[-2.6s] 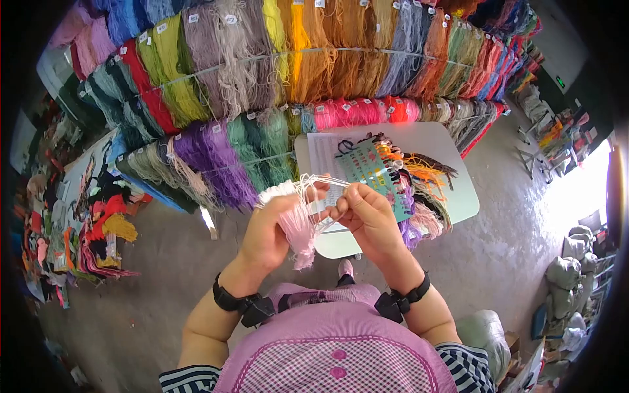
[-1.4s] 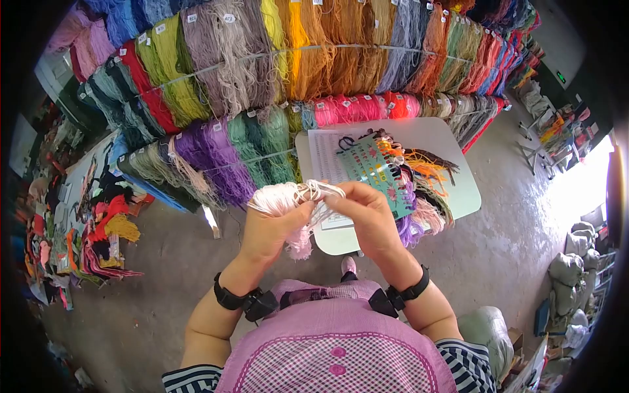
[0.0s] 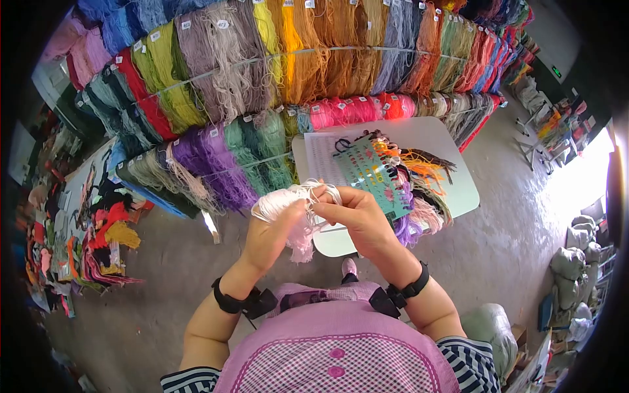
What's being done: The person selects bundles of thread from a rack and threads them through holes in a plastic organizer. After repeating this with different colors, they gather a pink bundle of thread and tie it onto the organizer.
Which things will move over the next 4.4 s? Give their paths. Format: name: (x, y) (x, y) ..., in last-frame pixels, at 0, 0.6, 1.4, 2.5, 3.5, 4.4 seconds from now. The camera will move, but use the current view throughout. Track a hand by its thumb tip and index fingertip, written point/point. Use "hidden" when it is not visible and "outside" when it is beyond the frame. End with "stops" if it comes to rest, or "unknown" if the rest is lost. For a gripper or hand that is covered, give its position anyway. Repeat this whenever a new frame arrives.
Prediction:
left hand: (297, 200)/(315, 191) (278, 186)/(308, 185) (302, 209)/(308, 190) (290, 189)/(307, 183) (287, 186)/(306, 182) (286, 190)/(304, 187)
right hand: (319, 208)/(314, 206) (313, 214)/(306, 213) (318, 212)/(316, 210) (306, 212)/(299, 204) (304, 208)/(298, 201) (312, 203)/(308, 206)

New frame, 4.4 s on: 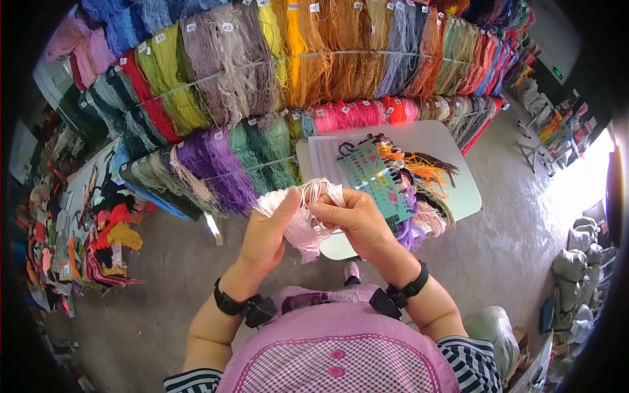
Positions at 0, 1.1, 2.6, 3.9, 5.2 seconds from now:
large pale pink thread bundle: (300, 214) (292, 209) (233, 233) (320, 168) (324, 176)
thin pale pink thread bundle: hidden hidden (405, 186) (427, 147) (407, 154)
teal plastic organizer with threads: (378, 181) (378, 181) (378, 181) (387, 162) (385, 168)
left hand: (293, 194)/(310, 191) (294, 204)/(310, 197) (153, 216)/(152, 229) (353, 161)/(349, 164) (364, 168)/(365, 168)
right hand: (318, 207)/(315, 209) (322, 213)/(314, 206) (468, 145)/(472, 154) (392, 162)/(395, 160) (371, 170)/(371, 163)

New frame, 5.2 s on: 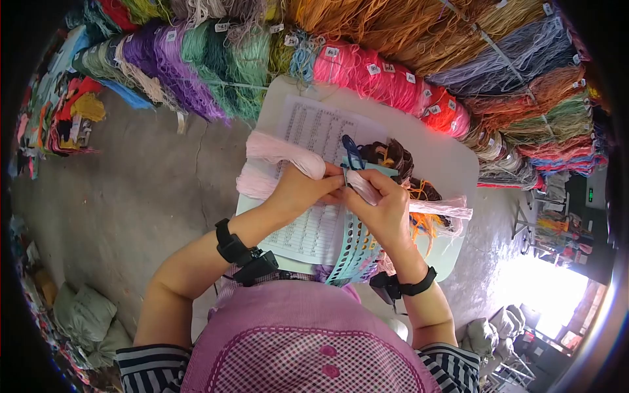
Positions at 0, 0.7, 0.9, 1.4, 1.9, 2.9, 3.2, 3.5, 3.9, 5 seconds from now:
large pale pink thread bundle: (280, 157) (272, 147) (269, 143) (293, 160) (229, 146) (277, 155) (280, 154) (246, 148) (283, 143) (133, 238)
thin pale pink thread bundle: (413, 204) (379, 184) (376, 180) (381, 190) (314, 160) (334, 172) (329, 176) (303, 171) (323, 173) (265, 191)
left hand: (341, 179)/(344, 176) (317, 162)/(316, 162) (306, 159)/(307, 155) (345, 196)/(360, 185) (240, 139)/(252, 121) (326, 154)/(321, 164) (327, 169)/(325, 166) (275, 160)/(272, 153) (304, 164)/(308, 151) (140, 238)/(159, 228)
right hand: (348, 194)/(357, 178) (360, 186)/(369, 170) (360, 184)/(371, 169) (357, 183)/(374, 159) (368, 184)/(362, 152) (354, 185)/(358, 172) (343, 186)/(346, 176) (344, 188)/(346, 174) (341, 195)/(346, 172) (175, 261)/(175, 250)

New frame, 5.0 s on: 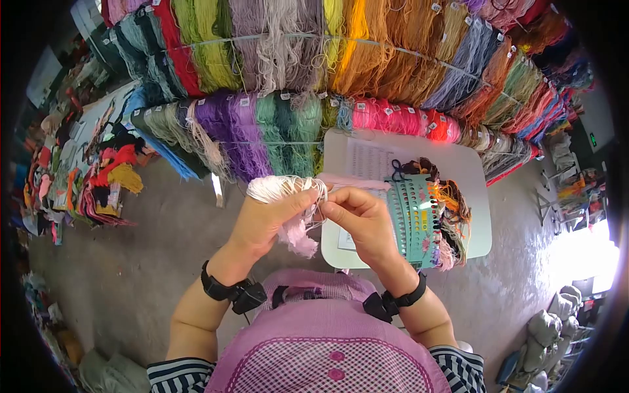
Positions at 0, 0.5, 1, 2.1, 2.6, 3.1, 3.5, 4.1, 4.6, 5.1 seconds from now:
large pale pink thread bundle: (289, 200) (264, 212) (273, 229) (279, 238) (274, 236) (280, 237) (278, 233) (276, 234) (280, 237) (271, 228)
left hand: (307, 188)/(316, 185) (292, 213)/(302, 200) (278, 198)/(300, 192) (283, 214)/(309, 209) (294, 232)/(304, 217) (282, 207)/(303, 201) (286, 219)/(296, 209) (292, 226)/(298, 214) (281, 222)/(300, 209) (289, 224)/(302, 210)
right hand: (326, 208)/(322, 205) (305, 223)/(302, 223) (333, 211)/(326, 215) (308, 238)/(300, 233) (313, 234)/(307, 227) (315, 219)/(305, 221) (309, 235)/(305, 228) (308, 235)/(305, 232) (330, 213)/(316, 217) (306, 228)/(302, 229)

